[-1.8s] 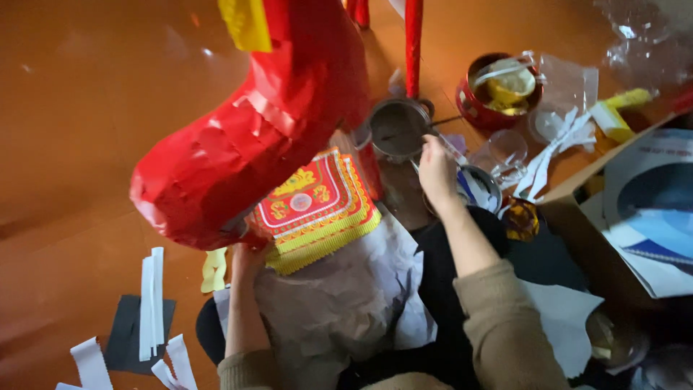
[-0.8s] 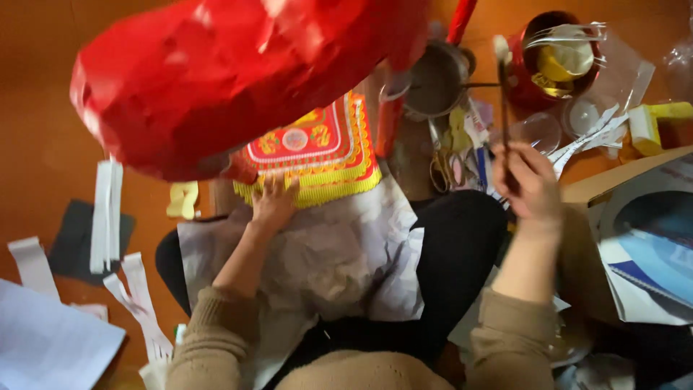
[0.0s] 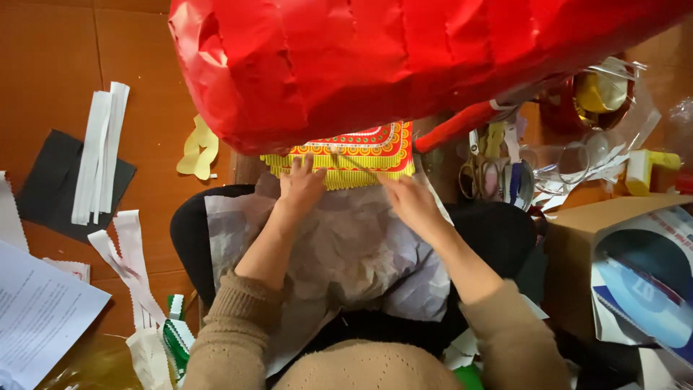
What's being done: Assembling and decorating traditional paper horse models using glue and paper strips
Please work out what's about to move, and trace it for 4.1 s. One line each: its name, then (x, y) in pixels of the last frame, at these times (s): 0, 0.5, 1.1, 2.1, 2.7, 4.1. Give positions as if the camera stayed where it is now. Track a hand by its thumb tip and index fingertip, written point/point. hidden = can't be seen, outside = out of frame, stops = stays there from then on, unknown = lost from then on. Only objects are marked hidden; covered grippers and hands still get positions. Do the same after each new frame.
small yellow paper cutout: (198, 149) (198, 149) hidden (239, 176) (348, 131) hidden
left hand: (323, 189)/(324, 172) (325, 184)/(320, 176) (223, 141)/(218, 151) (239, 184)/(228, 181) (335, 135)/(336, 135) (339, 172)/(337, 151)
right hand: (390, 187)/(375, 179) (382, 156)/(377, 143) (371, 179)/(374, 180) (419, 225)/(411, 216) (349, 151)/(344, 149) (335, 187)/(333, 174)

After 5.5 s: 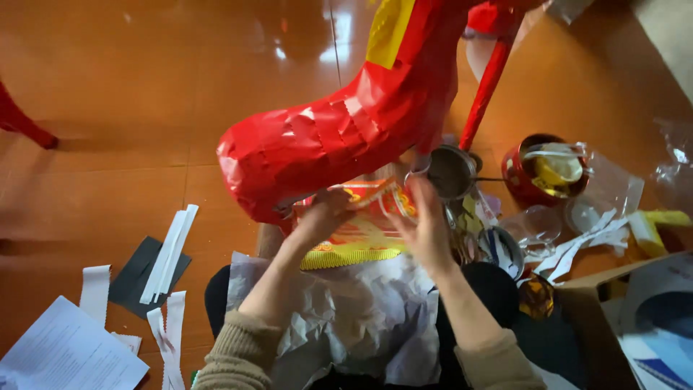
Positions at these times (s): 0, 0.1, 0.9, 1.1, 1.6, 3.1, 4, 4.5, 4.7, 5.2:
red paper horse: (352, 130) (352, 130) (352, 130) (352, 130) (352, 126) (361, 118) (338, 134) stops
red and gold fringed saddle paper: (363, 211) (367, 216) (353, 220) (346, 207) (340, 190) (359, 185) (336, 194) (344, 188) stops
left hand: (358, 213)/(353, 202) (362, 221)/(358, 212) (258, 213)/(262, 221) (248, 206)/(243, 209) (249, 200)/(242, 205) (353, 129)/(333, 102) (264, 205)/(225, 142) (260, 200)/(228, 141) (256, 199)/(228, 139) (256, 198)/(224, 134)
right hand: (385, 215)/(397, 184) (393, 217)/(410, 182) (430, 162)/(432, 171) (423, 150)/(428, 160) (410, 135)/(421, 143) (405, 142)/(466, 75) (366, 178)/(357, 172) (398, 131)/(457, 78) (393, 137)/(454, 81) (432, 125)/(457, 88)

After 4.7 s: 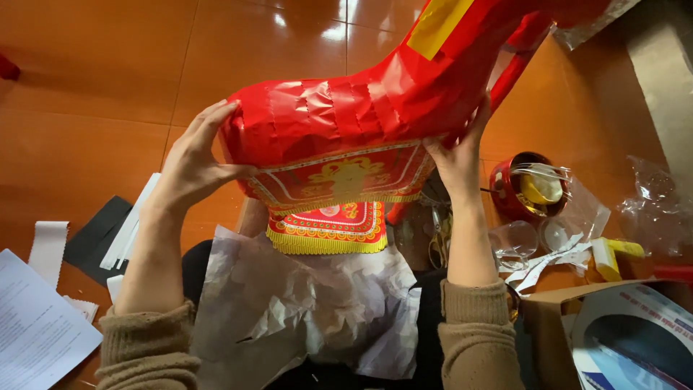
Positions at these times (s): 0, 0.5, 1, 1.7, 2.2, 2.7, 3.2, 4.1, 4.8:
red paper horse: (363, 114) (356, 115) (357, 118) (367, 121) (362, 120) (355, 120) (348, 119) stops
red and gold fringed saddle paper: (344, 175) (344, 175) (335, 180) (338, 178) (338, 177) (327, 176) stops
white sheet with serrated edge: outside outside outside outside outside outside outside (482, 384) outside
right hand: (414, 131)/(486, 84) (453, 126)/(487, 91) (342, 183)/(331, 168) (441, 152)/(445, 138) (435, 132)/(490, 89) (536, 251)/(541, 251) outside outside outside

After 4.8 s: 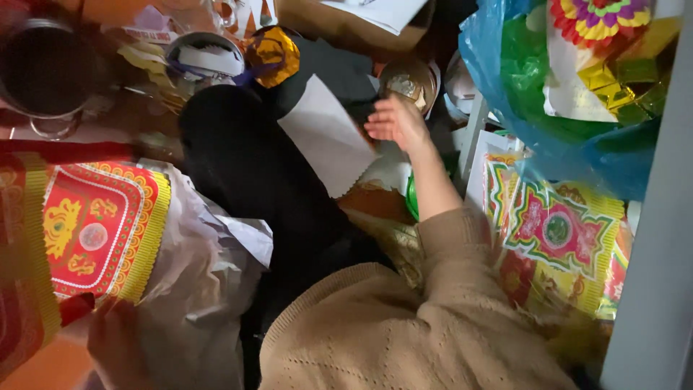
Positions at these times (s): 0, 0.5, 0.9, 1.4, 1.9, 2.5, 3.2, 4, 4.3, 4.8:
thin glue brush: hidden hidden hidden hidden hidden hidden (119, 115) (65, 83) (118, 217) (120, 193)
white-backed ornament cutout: (388, 173) (383, 175) (413, 159) (179, 125) (174, 267) (118, 245) (136, 248) (147, 234) stops
white-backed ornament cutout: hidden hidden hidden hidden (252, 255) (309, 107) stops
left hand: (131, 308)/(123, 302) (124, 313)/(121, 304) (121, 315)/(118, 305) (127, 293)/(100, 277) (160, 274)/(151, 266) (105, 267)/(101, 259) (118, 263)/(118, 269) (156, 257)/(134, 246) (153, 260)/(129, 248) (155, 265)/(133, 251)
right hand: (385, 101)/(376, 110) (394, 149)/(396, 148) (433, 139)/(433, 140) (217, 150)/(227, 154) (178, 261)/(186, 251) (293, 81)/(291, 52) (131, 130)/(117, 114) (131, 116)/(119, 118) (142, 194)/(140, 196) (143, 187)/(141, 192)

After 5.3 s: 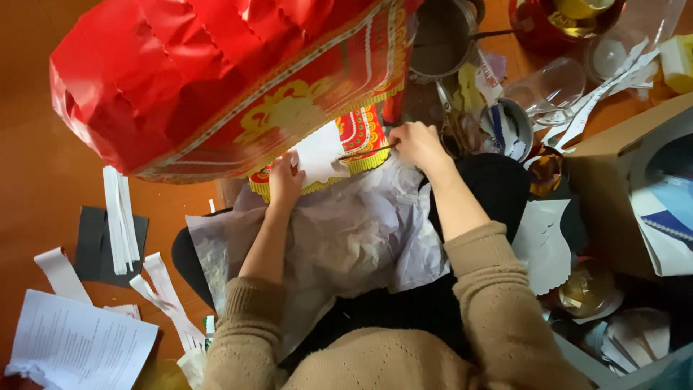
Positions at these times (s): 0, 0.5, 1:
thin glue brush: (366, 152) (345, 164) (367, 143)
left hand: (302, 171)/(296, 154) (290, 171)/(299, 158) (312, 184)/(322, 162)
right hand: (396, 145)/(389, 144) (374, 158)/(369, 159) (404, 142)/(396, 145)

